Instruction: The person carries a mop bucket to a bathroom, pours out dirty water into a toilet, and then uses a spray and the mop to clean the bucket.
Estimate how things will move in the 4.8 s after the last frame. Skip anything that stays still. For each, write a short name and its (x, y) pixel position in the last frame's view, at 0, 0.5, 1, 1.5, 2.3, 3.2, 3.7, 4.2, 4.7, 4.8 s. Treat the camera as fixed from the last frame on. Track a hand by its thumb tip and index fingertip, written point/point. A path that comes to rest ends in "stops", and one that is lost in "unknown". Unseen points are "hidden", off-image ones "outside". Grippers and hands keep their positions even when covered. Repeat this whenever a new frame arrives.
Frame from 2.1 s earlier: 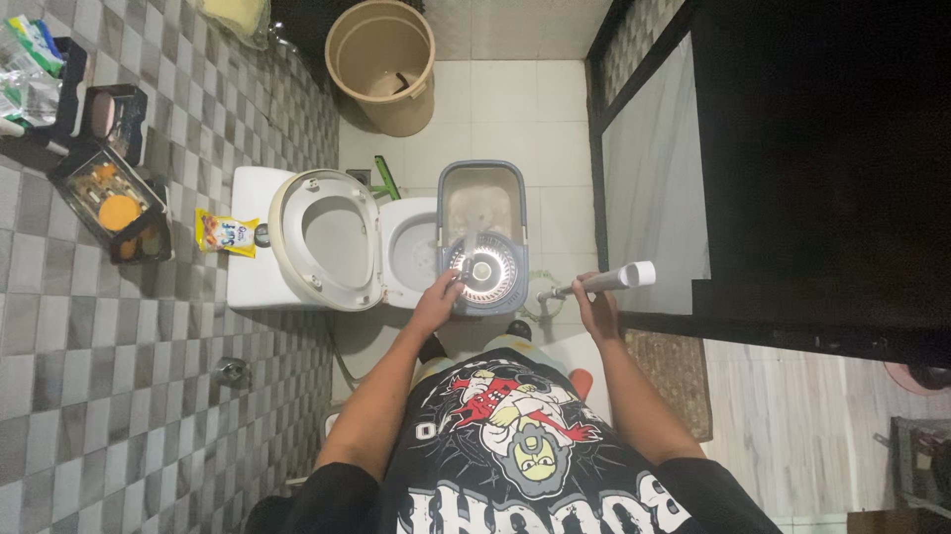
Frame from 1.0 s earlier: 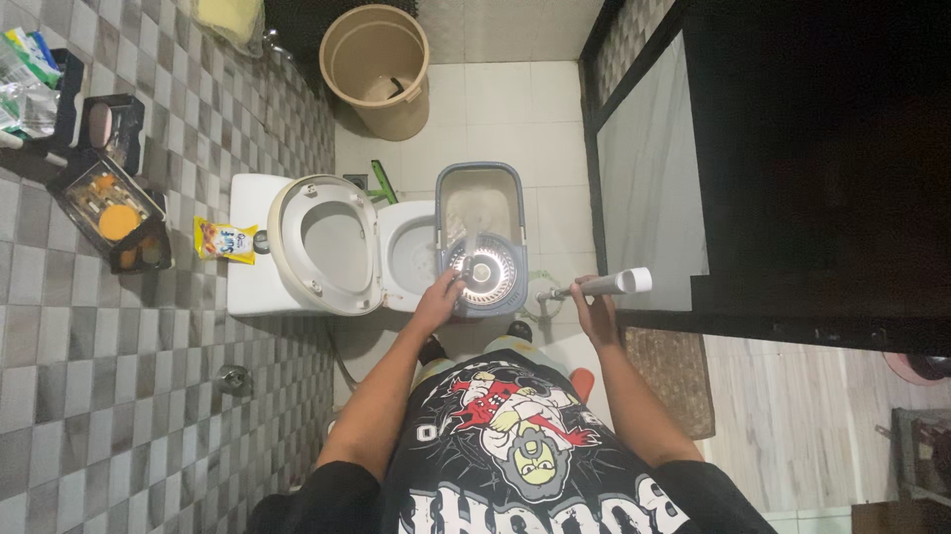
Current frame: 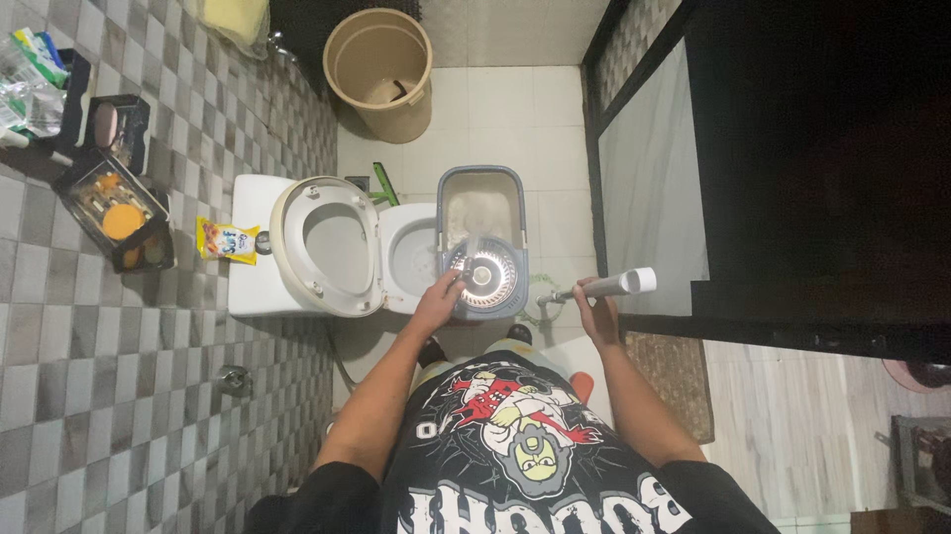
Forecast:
chrome bidet sprayer: (464, 270) (464, 268) (464, 265) (462, 264) (462, 262) (455, 258) (451, 248) (452, 251) stops
left hand: (461, 284)/(457, 272) (462, 283)/(458, 271) (463, 281)/(460, 268) (461, 280)/(457, 267) (462, 277)/(460, 265) (454, 272)/(450, 261) (449, 257)/(444, 247) (450, 260)/(449, 253) (457, 264)/(453, 256) (458, 265)/(454, 257)

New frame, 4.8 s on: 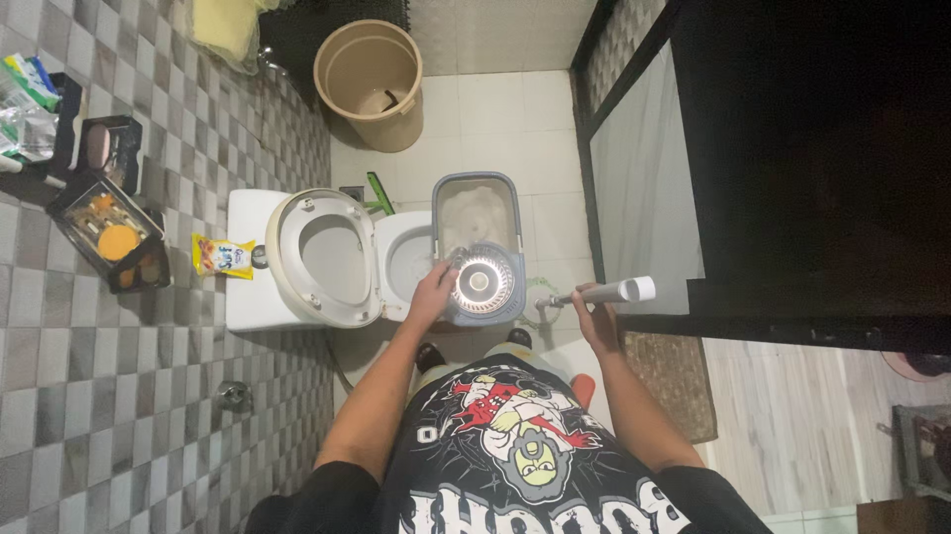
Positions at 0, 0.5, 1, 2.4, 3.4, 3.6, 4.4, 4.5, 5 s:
chrome bidet sprayer: (455, 260) (458, 260) (461, 262) (482, 256) (429, 242) (432, 244) (480, 258) (484, 259) (470, 250)
left hand: (454, 272)/(450, 264) (455, 276)/(452, 267) (457, 278)/(453, 268) (478, 275)/(476, 258) (433, 258)/(424, 246) (435, 259)/(428, 248) (473, 276)/(473, 261) (476, 278)/(476, 262) (465, 268)/(464, 254)

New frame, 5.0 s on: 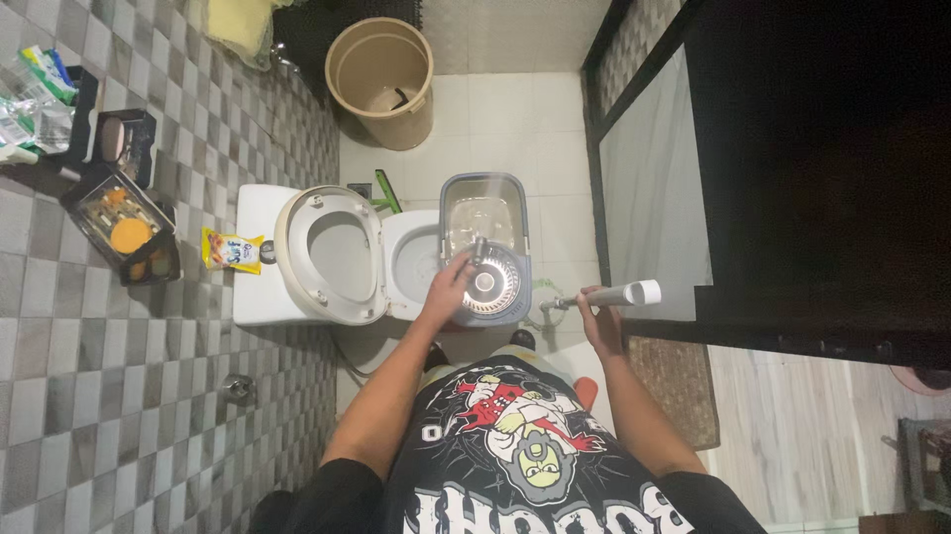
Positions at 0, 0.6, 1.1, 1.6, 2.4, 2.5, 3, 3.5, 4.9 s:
spin mop with grey and white handle: (599, 298) (598, 296) (599, 297) (597, 291) (576, 284) (568, 288) (531, 346) (505, 364) (604, 322)
chrome bidet sprayer: (477, 251) (473, 269) (463, 262) (462, 265) (448, 291) (421, 302) (263, 376) (216, 392) (218, 395)
left hand: (471, 269)/(471, 255) (467, 283)/(467, 270) (460, 276)/(456, 265) (463, 282)/(458, 271) (463, 304)/(445, 288) (441, 311)/(423, 296) (294, 363)/(285, 368) (254, 382)/(239, 382) (435, 333)/(423, 327)
right hand: (580, 297)/(585, 292) (579, 296)/(584, 292) (579, 297)/(585, 292) (577, 292)/(582, 288) (555, 289)/(562, 282) (549, 293)/(556, 286) (511, 350)/(516, 334) (489, 361)/(486, 348) (575, 313)/(584, 306)

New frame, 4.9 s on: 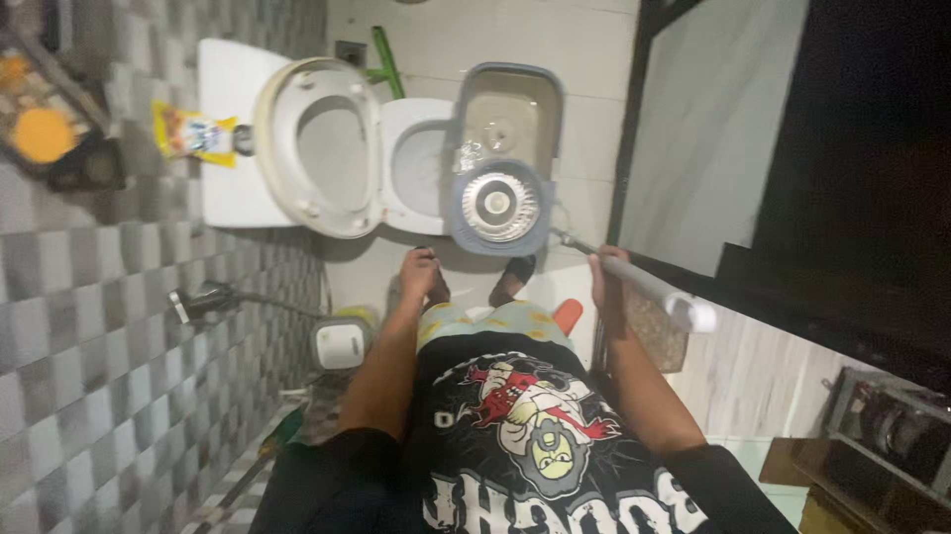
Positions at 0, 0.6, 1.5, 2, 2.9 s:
blue-grey spin mop bucket: (504, 160) (504, 161) (514, 180) (572, 245) (662, 404)
spin mop with grey and white handle: (621, 268) (623, 249) (628, 254) (665, 396) outside
left hand: (436, 253)/(423, 244) (480, 237)/(465, 223) (475, 202)/(464, 183) (521, 237)/(517, 212) (626, 365)/(632, 346)
right hand: (593, 254)/(603, 247) (596, 219)/(598, 215) (578, 203)/(571, 214) (624, 306)/(620, 307) (673, 470)/(646, 446)

